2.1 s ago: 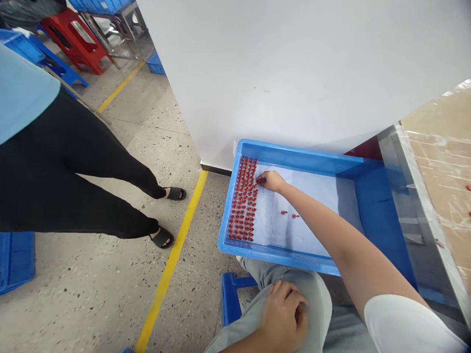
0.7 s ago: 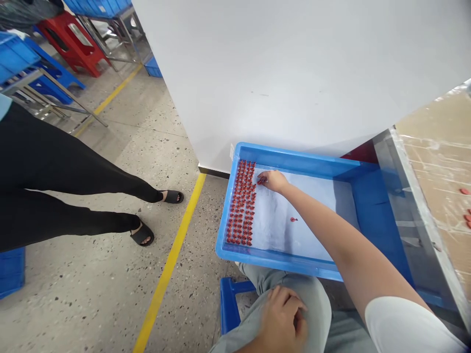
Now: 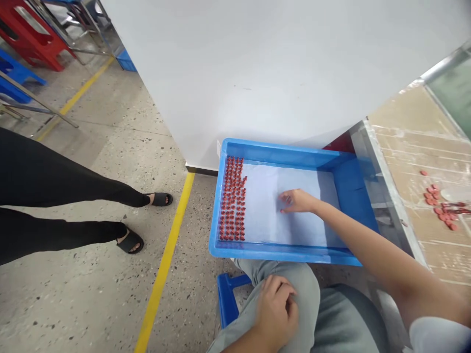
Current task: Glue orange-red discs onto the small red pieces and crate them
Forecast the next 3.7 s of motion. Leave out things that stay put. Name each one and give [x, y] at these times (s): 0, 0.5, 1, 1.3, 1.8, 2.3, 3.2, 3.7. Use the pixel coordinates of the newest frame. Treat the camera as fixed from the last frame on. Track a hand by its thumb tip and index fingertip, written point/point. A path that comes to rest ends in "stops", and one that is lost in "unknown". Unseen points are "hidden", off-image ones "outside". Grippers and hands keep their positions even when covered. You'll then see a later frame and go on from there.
red piece with orange-red disc attached: [283, 210] [279, 196] [252, 173] [249, 173] [246, 176] stops
right hand: [280, 208]/[278, 199] [275, 199]/[274, 197] [253, 176]/[248, 171] [250, 176]/[244, 171] [248, 180]/[249, 177] [248, 180]/[249, 178] [242, 184]/[246, 184] [243, 185]/[246, 184]

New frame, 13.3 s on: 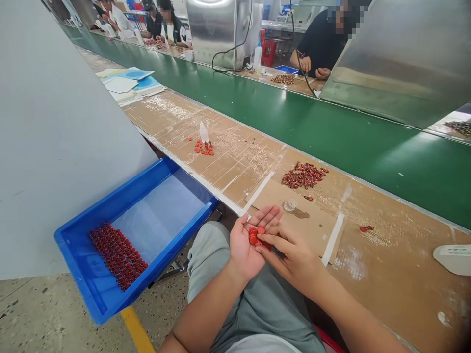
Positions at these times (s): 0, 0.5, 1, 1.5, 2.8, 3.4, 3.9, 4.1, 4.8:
handful of orange-red discs: [255, 235] [262, 236] [276, 240] [276, 209] hidden hidden hidden hidden hidden
orange-red disc: [258, 242] [276, 245] [293, 240] [282, 197] [272, 205] stops
small red piece: [308, 198] [308, 198] [308, 198] [308, 197] [308, 198] [313, 197] [297, 201] [296, 201] [307, 197]
left hand: [251, 213]/[270, 206] [259, 216]/[266, 214] [291, 239]/[293, 234] [279, 196]/[281, 190] [271, 207]/[271, 202] stops
right hand: [264, 249]/[257, 237] [280, 251]/[278, 248] [296, 244]/[290, 249] [313, 198]/[309, 195] [311, 203]/[310, 201] [313, 200]/[313, 194] [298, 204]/[297, 200] [298, 204]/[295, 199] [309, 200]/[311, 196]

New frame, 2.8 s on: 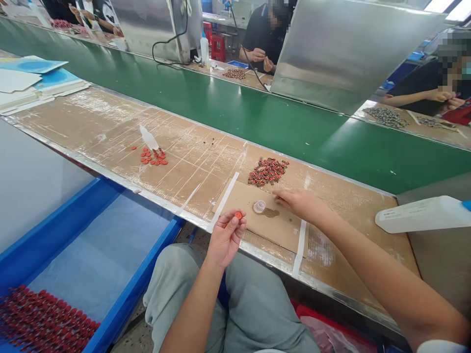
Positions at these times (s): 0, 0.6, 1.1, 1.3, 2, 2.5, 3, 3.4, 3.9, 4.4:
orange-red disc: [238, 215] [239, 217] [237, 218] [236, 218] [236, 218] [240, 230] [232, 232] [230, 232] [232, 232] [237, 236]
small red piece: [274, 195] [278, 195] [263, 203] [262, 202] [271, 198] [257, 227] [247, 229] [244, 229] [243, 230] [248, 233]
left hand: [238, 218]/[237, 212] [240, 220]/[237, 213] [240, 221]/[239, 214] [240, 221]/[239, 214] [239, 220]/[238, 213] [245, 230]/[246, 223] [241, 232]/[241, 224] [241, 233]/[240, 224] [242, 235]/[240, 225] [246, 239]/[244, 228]
right hand: [278, 200]/[277, 198] [279, 199]/[278, 191] [266, 206]/[263, 201] [265, 206]/[262, 201] [274, 201]/[276, 195] [261, 236]/[264, 224] [254, 237]/[257, 226] [251, 236]/[253, 226] [249, 235]/[250, 226] [251, 235]/[256, 224]

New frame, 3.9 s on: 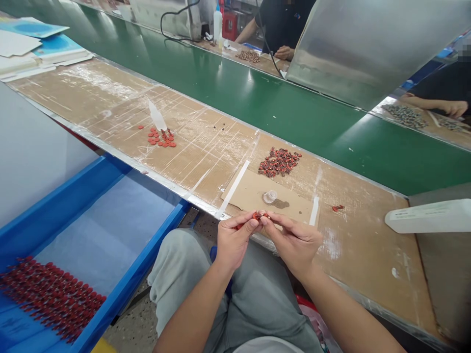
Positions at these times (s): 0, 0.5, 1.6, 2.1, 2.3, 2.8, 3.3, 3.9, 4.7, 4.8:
handful of orange-red discs: [240, 227] [243, 230] [245, 233] [246, 232] [247, 233] [240, 232] [246, 232] [249, 238] [244, 241] [243, 241]
orange-red disc: [256, 216] [260, 219] [264, 220] [265, 220] [267, 220] [339, 218] [339, 221] [340, 225] stops
small red piece: [263, 216] [269, 218] [275, 221] [275, 220] [277, 219] [347, 219] [348, 225] [343, 224] stops
left hand: [257, 222]/[255, 212] [262, 226]/[259, 216] [266, 227]/[263, 222] [266, 227]/[264, 221] [267, 229]/[266, 223] [237, 210]/[251, 205] [241, 212]/[260, 205] [246, 216]/[268, 210] [244, 213]/[267, 214] [242, 212]/[264, 217]
right hand: [264, 223]/[268, 213] [266, 223]/[273, 212] [269, 221]/[277, 210] [269, 219]/[276, 209] [271, 221]/[279, 212] [342, 219]/[357, 213] [345, 225]/[356, 218] [255, 246]/[253, 233] [254, 238]/[241, 229] [252, 236]/[239, 230]

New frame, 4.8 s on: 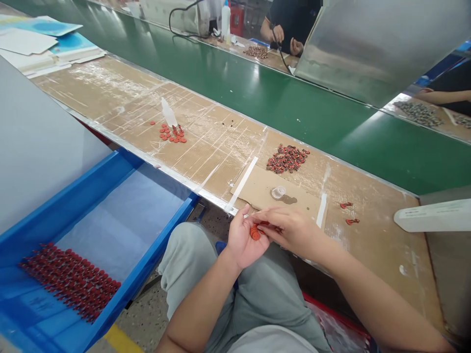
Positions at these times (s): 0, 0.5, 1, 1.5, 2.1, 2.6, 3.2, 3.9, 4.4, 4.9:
handful of orange-red discs: [255, 232] [229, 221] [193, 212] [197, 210] [225, 222] [236, 230] hidden hidden [237, 222] [239, 224]
orange-red disc: hidden [249, 165] [198, 152] [189, 145] stops
orange-red disc: hidden hidden hidden hidden hidden [243, 226] [257, 217] [248, 203] stops
left hand: [254, 205]/[276, 209] [225, 200]/[248, 193] [188, 194]/[201, 184] [188, 194]/[204, 183] [220, 200]/[239, 193] [239, 205]/[251, 203] [256, 217]/[263, 211] [242, 204]/[246, 199] stops
right hand: [263, 228]/[251, 221] [243, 167]/[249, 158] [192, 153]/[201, 148] [184, 144]/[188, 149] [237, 214]/[234, 205] [249, 218]/[240, 210] [259, 220]/[253, 210] [288, 166]/[289, 165] [292, 170]/[292, 170] [300, 177]/[297, 175]

